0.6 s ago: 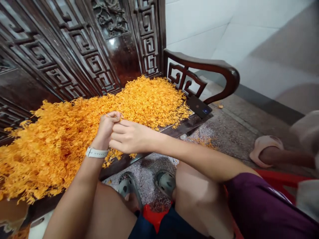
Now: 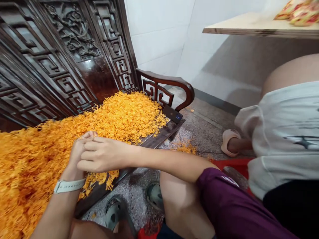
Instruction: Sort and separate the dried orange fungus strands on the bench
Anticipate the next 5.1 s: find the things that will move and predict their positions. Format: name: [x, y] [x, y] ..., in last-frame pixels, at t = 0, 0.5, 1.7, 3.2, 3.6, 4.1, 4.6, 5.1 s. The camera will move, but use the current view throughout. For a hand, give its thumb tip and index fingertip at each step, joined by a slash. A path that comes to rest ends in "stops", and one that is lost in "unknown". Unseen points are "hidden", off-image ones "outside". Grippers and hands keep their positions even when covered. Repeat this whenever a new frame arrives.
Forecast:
branched orange fungus sprig: [93, 137] [101, 136] [100, 134] [87, 135] [88, 135] [97, 139] stops
right hand: [87, 158]/[85, 163] [102, 135]/[105, 134] [106, 121]/[110, 123] [94, 131]/[98, 126] [93, 132]/[98, 129] [123, 113]/[126, 112] [131, 108]/[130, 112] [105, 136]/[105, 131]

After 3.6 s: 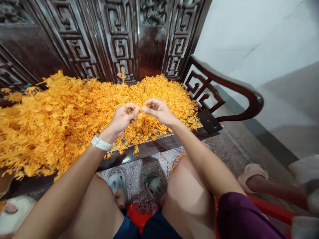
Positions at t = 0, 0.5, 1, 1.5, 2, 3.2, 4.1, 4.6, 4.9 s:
branched orange fungus sprig: [134, 109] [142, 116] [137, 115] [140, 114] [129, 105] [127, 101] [133, 107] [131, 108] [107, 93]
left hand: [142, 109]/[138, 110] [156, 117]/[152, 121] [146, 107]/[140, 109] [150, 107]/[144, 109] [137, 104]/[132, 104] [139, 98]/[134, 95] [139, 106]/[137, 109] [136, 114]/[135, 107] [118, 101]/[115, 97]
right hand: [141, 108]/[142, 107] [168, 100]/[171, 100] [178, 98]/[173, 102] [149, 117]/[148, 112] [145, 106]/[144, 108] [148, 94]/[151, 99] [143, 101]/[148, 102] [138, 111]/[142, 113] [130, 187]/[135, 188]

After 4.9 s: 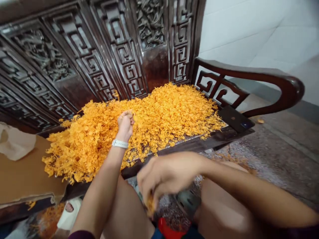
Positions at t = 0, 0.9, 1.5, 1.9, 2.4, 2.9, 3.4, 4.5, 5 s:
branched orange fungus sprig: [125, 112] [158, 119] [157, 122] [149, 116] [107, 103] [123, 109] [142, 117] [128, 109] [151, 120]
left hand: [134, 116]/[131, 113] [168, 119]/[163, 126] [161, 119]/[160, 123] [156, 112]/[153, 116] [121, 104]/[119, 104] [126, 109]/[128, 108] [154, 120]/[148, 113] [141, 113]/[134, 111] [161, 125]/[156, 121]
right hand: [151, 188]/[156, 189] [165, 109]/[167, 113] [161, 115]/[165, 122] [156, 123]/[165, 127] [152, 134]/[153, 135] [154, 114]/[156, 115] [156, 114]/[160, 118] [169, 105]/[165, 105] [158, 123]/[163, 125]

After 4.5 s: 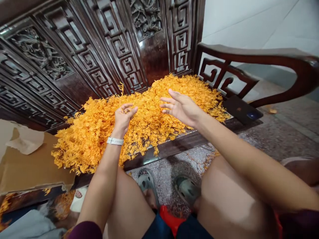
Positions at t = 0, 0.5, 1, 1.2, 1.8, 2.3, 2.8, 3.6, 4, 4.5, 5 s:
branched orange fungus sprig: [125, 105] [148, 115] [121, 103] [127, 104] [157, 117] [157, 121] [157, 120] [148, 124] [136, 125] [147, 122] [150, 122]
left hand: [138, 108]/[131, 107] [158, 119]/[153, 115] [133, 105]/[131, 109] [131, 103]/[131, 105] [165, 119]/[161, 119] [168, 123]/[162, 124] [165, 122]/[160, 124] [160, 126]/[150, 131] [147, 121]/[145, 124] [154, 117]/[153, 120] [160, 119]/[158, 122]
right hand: [164, 98]/[161, 98] [154, 117]/[160, 119] [152, 150]/[156, 150] [163, 99]/[163, 105] [162, 99]/[167, 106] [166, 97]/[173, 106] [161, 99]/[167, 110] [158, 107]/[174, 113] [188, 79]/[187, 93] [160, 102]/[158, 99] [165, 99]/[167, 103]

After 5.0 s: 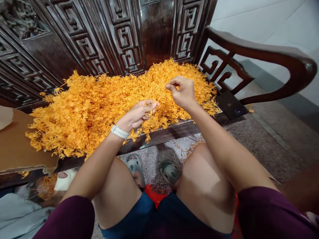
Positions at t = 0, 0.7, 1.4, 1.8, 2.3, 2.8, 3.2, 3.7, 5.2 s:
branched orange fungus sprig: [149, 106] [151, 90] [130, 82] [142, 83] [140, 84] [159, 90] [160, 98] [151, 88] [140, 95]
left hand: [159, 105]/[157, 107] [157, 85]/[154, 86] [135, 78]/[133, 79] [137, 77]/[146, 77] [137, 80]/[144, 78] [155, 106]/[162, 81] [164, 93]/[164, 96] [155, 89]/[152, 90] [146, 92]/[136, 94]
right hand: [166, 83]/[168, 87] [162, 86]/[163, 94] [160, 114]/[160, 115] [176, 84]/[184, 82] [154, 101]/[158, 95] [165, 87]/[163, 91] [159, 99]/[162, 99] [156, 96]/[162, 98] [141, 131]/[149, 134]

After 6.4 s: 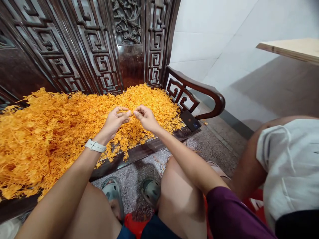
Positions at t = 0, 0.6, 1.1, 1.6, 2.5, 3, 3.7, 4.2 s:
branched orange fungus sprig: [128, 112] [99, 104] [115, 107] [103, 103] [121, 111] [92, 104] [106, 108] [130, 116]
left hand: [133, 113]/[127, 110] [108, 104]/[99, 103] [124, 111]/[114, 107] [115, 112]/[105, 110] [127, 112]/[121, 109] [105, 101]/[97, 102] [116, 109]/[111, 107] [130, 125]/[134, 121]
right hand: [132, 111]/[135, 114] [127, 131]/[126, 129] [129, 111]/[131, 110] [117, 145]/[107, 150] [123, 112]/[127, 118] [127, 135]/[122, 136] [143, 216]/[135, 219] [127, 113]/[129, 112]

